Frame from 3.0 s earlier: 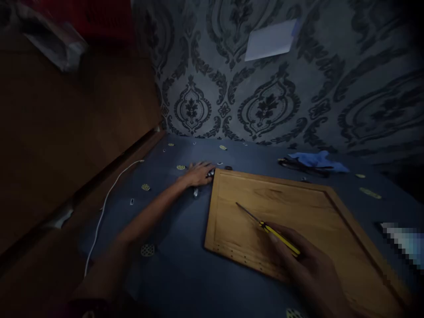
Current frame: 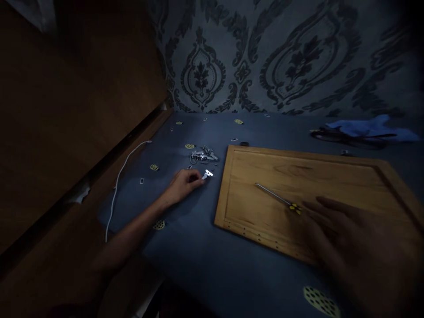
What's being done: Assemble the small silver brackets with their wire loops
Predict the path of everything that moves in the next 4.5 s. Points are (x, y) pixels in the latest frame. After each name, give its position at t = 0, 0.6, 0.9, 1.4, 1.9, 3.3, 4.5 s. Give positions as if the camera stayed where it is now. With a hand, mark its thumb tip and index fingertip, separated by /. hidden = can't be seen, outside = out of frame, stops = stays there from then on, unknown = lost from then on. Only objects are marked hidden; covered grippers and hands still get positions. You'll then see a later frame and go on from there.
small silver T-shaped bracket: (207, 175) (221, 179) (224, 182) (227, 186) stops
left hand: (205, 181)/(201, 184) (214, 188)/(211, 193) (217, 194)/(218, 196) (211, 177)/(221, 169) (197, 166)/(205, 164) (204, 153)/(212, 152) (198, 153)/(208, 151)
right hand: (301, 217)/(296, 207) (211, 187)/(210, 186) (215, 186)/(216, 190) (216, 189)/(220, 199) stops

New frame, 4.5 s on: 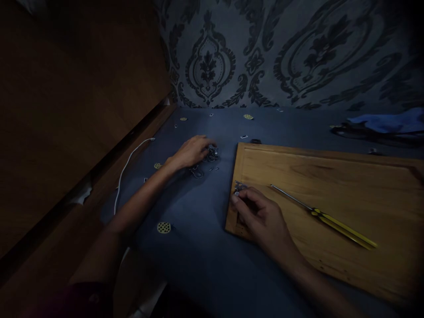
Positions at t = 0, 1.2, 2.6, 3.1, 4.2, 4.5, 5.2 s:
small silver T-shaped bracket: (238, 188) (237, 188) (219, 186) (207, 180) (218, 176) stops
left hand: (205, 151)/(215, 149) (232, 178)/(236, 179) (222, 200)/(221, 184) (205, 202)/(203, 188) (213, 190)/(212, 174) (214, 191)/(214, 173) (213, 192)/(209, 152)
right hand: (228, 194)/(232, 204) (229, 197)/(230, 201) (230, 194)/(229, 201) (219, 179)/(210, 174) (211, 181)/(220, 190) stops

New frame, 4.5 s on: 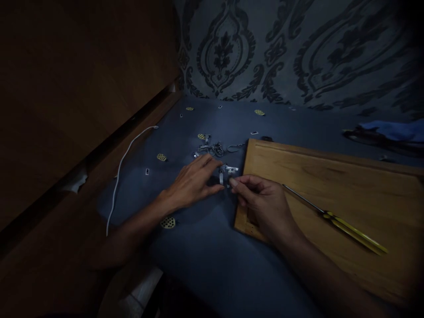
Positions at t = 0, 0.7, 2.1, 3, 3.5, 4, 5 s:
small silver T-shaped bracket: (231, 173) (234, 173) (259, 194) (257, 198) (258, 199) (254, 200) (247, 196)
small silver T-shaped bracket: (221, 177) (221, 175) (255, 205) hidden hidden hidden hidden
left hand: (222, 186)/(224, 168) (221, 188)/(223, 145) (259, 183)/(245, 191) (262, 209)/(254, 182) (263, 224)/(253, 192) (262, 223)/(253, 195) (256, 217)/(244, 192)
right hand: (226, 178)/(231, 187) (227, 175)/(233, 186) (258, 188)/(255, 197) (264, 194)/(254, 204) (268, 192)/(255, 205) (257, 202)/(251, 198) (259, 197)/(257, 204)

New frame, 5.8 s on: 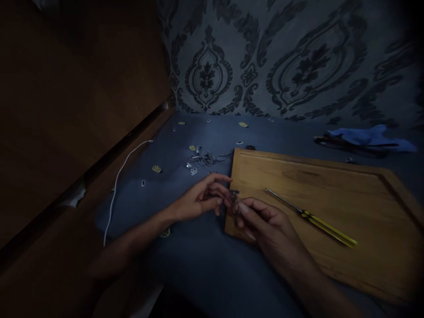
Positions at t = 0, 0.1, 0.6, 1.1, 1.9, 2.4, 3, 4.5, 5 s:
small silver T-shaped bracket: hidden hidden hidden hidden hidden (198, 149) (200, 146) (210, 167) (199, 176)
left hand: (233, 206)/(232, 183) (234, 203)/(229, 182) (236, 207)/(228, 187) (239, 210)/(230, 195) (242, 207)/(227, 205) (200, 180)/(199, 182) (195, 149)/(194, 152) (213, 176)/(203, 179) (204, 176)/(199, 179)
right hand: (236, 204)/(233, 213) (237, 204)/(233, 215) (233, 208)/(229, 217) (233, 212)/(230, 218) (235, 210)/(231, 217) (235, 206)/(234, 219) stops

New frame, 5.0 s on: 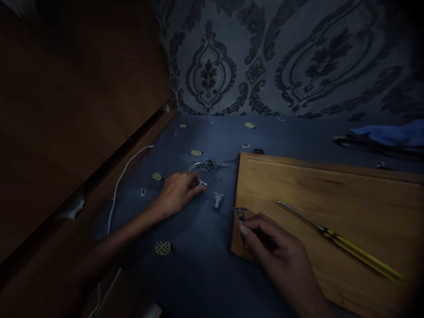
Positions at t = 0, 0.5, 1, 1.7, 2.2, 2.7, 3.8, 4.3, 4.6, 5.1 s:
small silver T-shaped bracket: (240, 214) (244, 212) (243, 213) (241, 212) (242, 212) (242, 213) (207, 157) (219, 157) (214, 157) (203, 166)
small silver T-shaped bracket: hidden hidden (230, 162) (225, 180) (221, 183) stops
left hand: (206, 185)/(201, 187) (224, 158)/(224, 161) (226, 168)/(222, 169) (219, 177)/(218, 180) (209, 158)/(213, 160) (201, 153)/(200, 155) (200, 145)/(202, 152) (193, 138)/(194, 145) (199, 146)/(204, 150) (203, 149)/(206, 156)
right hand: (239, 220)/(241, 237) (244, 219)/(244, 238) (242, 220)/(241, 236) (243, 220)/(243, 236) (240, 218)/(241, 235) (239, 220)/(241, 236) (202, 158)/(205, 155) (214, 156)/(211, 149) (208, 156)/(209, 151) (197, 165)/(203, 163)

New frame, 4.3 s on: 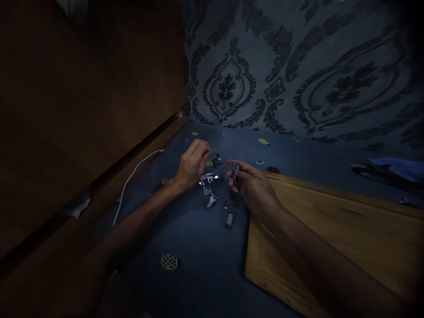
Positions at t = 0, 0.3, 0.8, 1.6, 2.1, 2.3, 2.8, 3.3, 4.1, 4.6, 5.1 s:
small silver T-shaped bracket: (235, 171) (231, 171) (218, 179) (221, 174) (223, 170) (225, 171) (225, 175) (219, 180) (227, 188) (228, 190) (212, 229)
silver wire loop: (215, 159) (224, 161) (224, 163) (225, 168) (236, 192) (239, 196) (239, 203) (235, 216) (243, 231) (243, 233) hidden
left hand: (211, 150)/(210, 156) (219, 158)/(222, 163) (220, 162)/(221, 168) (216, 158)/(212, 160) (217, 169)/(220, 169) (221, 175)/(221, 172) (219, 176)/(221, 173) (221, 174)/(214, 180) (213, 160)/(220, 184) (219, 175)/(221, 189) (213, 212)/(209, 216)
right hand: (231, 170)/(227, 162) (225, 169)/(225, 164) (213, 178)/(218, 176) (222, 166)/(222, 178) (231, 173)/(228, 182) (234, 177)/(229, 183) (232, 185)/(227, 188) (224, 191)/(227, 204) (227, 202)/(230, 205) (228, 204)/(232, 207) unknown

